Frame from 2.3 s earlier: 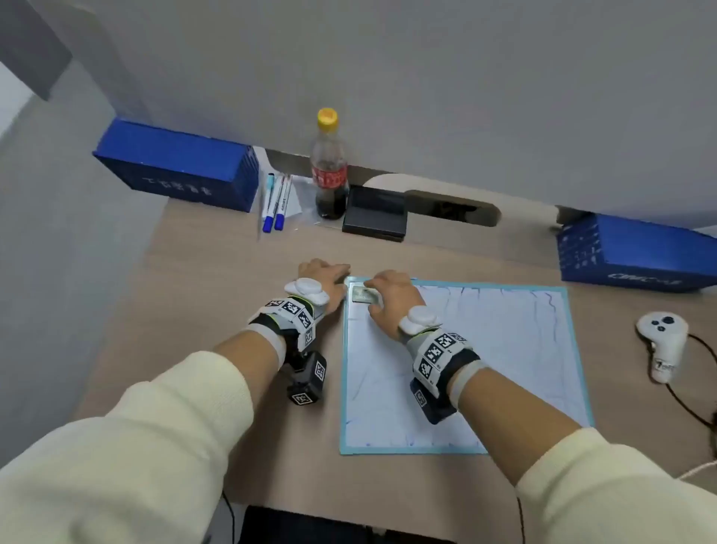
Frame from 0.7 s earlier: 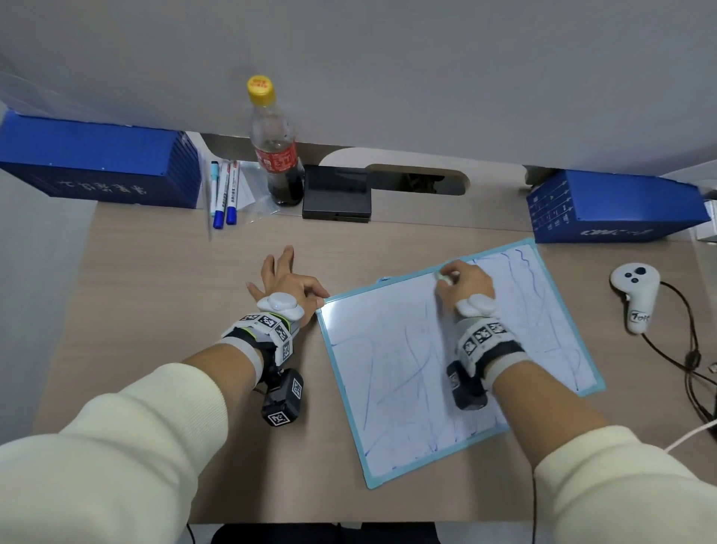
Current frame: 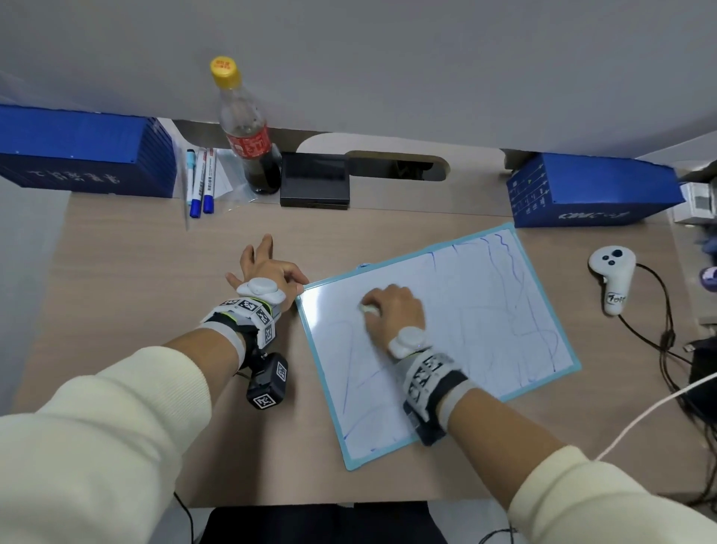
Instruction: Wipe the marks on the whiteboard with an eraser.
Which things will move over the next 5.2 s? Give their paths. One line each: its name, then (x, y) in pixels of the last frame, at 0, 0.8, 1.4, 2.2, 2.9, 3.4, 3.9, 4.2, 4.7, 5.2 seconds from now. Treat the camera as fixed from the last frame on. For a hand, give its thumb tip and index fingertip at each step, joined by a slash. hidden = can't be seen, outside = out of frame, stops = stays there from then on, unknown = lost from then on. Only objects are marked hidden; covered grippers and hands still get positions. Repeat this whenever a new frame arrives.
small pale green eraser: (370, 308) (454, 255) (427, 262) (501, 238) (477, 266) (478, 288) (520, 268) (523, 294) (532, 274) (524, 272)
left hand: (299, 289)/(307, 287) (367, 278)/(334, 238) (368, 281)/(329, 241) (387, 280)/(332, 241) (368, 283)/(327, 243) stops
right hand: (371, 316)/(365, 311) (451, 261)/(445, 257) (428, 271)/(422, 269) (500, 242)/(494, 239) (478, 271)/(471, 270) (484, 297)/(476, 297) (520, 275)/(514, 275) (529, 307)/(520, 303) (532, 283)/(524, 281) (530, 280)/(521, 280)

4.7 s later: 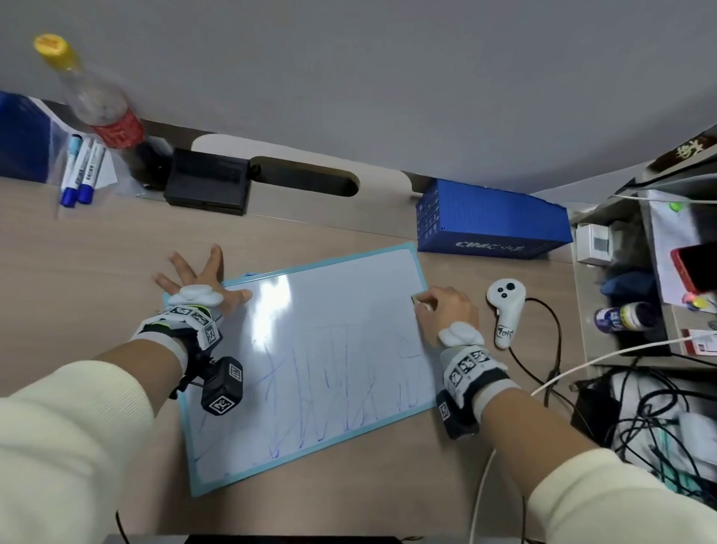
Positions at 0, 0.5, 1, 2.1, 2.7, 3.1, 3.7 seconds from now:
small pale green eraser: (422, 301) (415, 297) (369, 304) (274, 333) (212, 396) (202, 378) (193, 351)
left hand: (251, 295)/(215, 248) (255, 294)/(217, 246) (255, 293)/(215, 247) (169, 325)/(145, 294) (174, 327)/(145, 293) (173, 328)/(157, 290) (173, 327)/(157, 290)
right hand: (421, 310)/(414, 307) (419, 306)/(411, 305) (372, 312)/(367, 311) (278, 342)/(271, 340) (218, 405)/(212, 406) (213, 386)/(206, 386) (194, 356)/(189, 358)

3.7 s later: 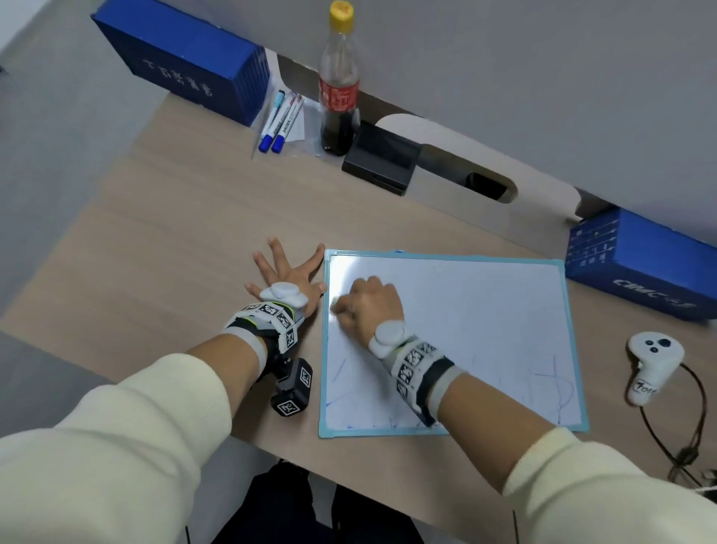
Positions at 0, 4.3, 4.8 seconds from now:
small pale green eraser: (341, 306) (566, 387) (561, 399)
left hand: (324, 280)/(319, 243) (423, 304)/(375, 270) unknown
right hand: (341, 312)/(335, 312) (565, 394)/(569, 386) (558, 409)/(561, 400)

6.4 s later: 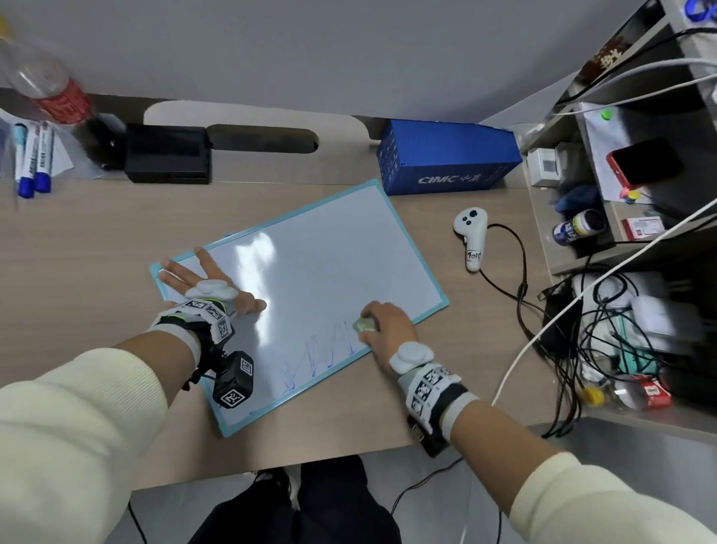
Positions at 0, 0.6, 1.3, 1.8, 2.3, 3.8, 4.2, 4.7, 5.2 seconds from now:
small pale green eraser: (365, 325) (345, 312) (366, 310) (366, 324) (333, 346) (272, 384) (246, 400) (260, 392) (249, 368)
left hand: (267, 302)/(201, 255) (265, 301)/(200, 254) (268, 301)/(198, 256) (227, 324)/(158, 279) (225, 326)/(157, 283) (221, 324)/(155, 282) (221, 321)/(155, 282) (223, 323)/(157, 282) (221, 329)/(161, 285)
right hand: (367, 334)/(367, 317) (346, 318)/(347, 305) (366, 316)/(370, 303) (364, 333)/(368, 318) (336, 354)/(334, 340) (273, 391)/(273, 375) (249, 410)/(248, 390) (256, 406)/(259, 384) (249, 376)/(251, 365)

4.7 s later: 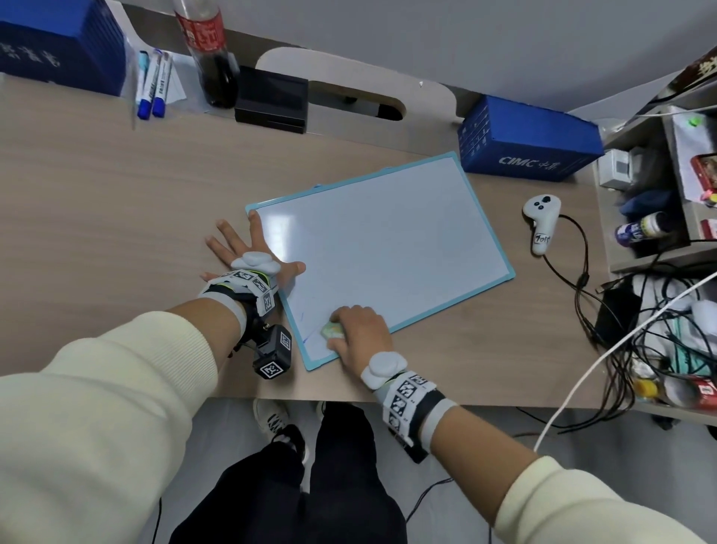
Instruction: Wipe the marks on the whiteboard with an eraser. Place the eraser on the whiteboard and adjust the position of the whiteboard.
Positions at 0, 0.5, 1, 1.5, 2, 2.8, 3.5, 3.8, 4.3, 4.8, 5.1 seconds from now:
small pale green eraser: (334, 331) (327, 307) (303, 314) (312, 349) (318, 350) (360, 269) (374, 223) (302, 235) (422, 219) (280, 208) (270, 195)
left hand: (307, 262)/(254, 214) (306, 266)/(256, 217) (287, 265)/(253, 216) (287, 265)/(254, 217) (288, 264)/(255, 218) (287, 267)/(253, 217) (278, 264)/(249, 220) (275, 264)/(247, 219) (275, 259)/(249, 215) (272, 251)/(243, 217) (261, 246)/(237, 211)
right hand: (330, 342)/(333, 323) (327, 313)/(328, 305) (312, 319)/(307, 311) (319, 353)/(310, 343) (326, 344)/(314, 340) (358, 274)/(357, 263) (374, 226)/(378, 218) (309, 240)/(307, 233) (422, 223)/(426, 216) (288, 213)/(280, 201) (280, 197)/(274, 181)

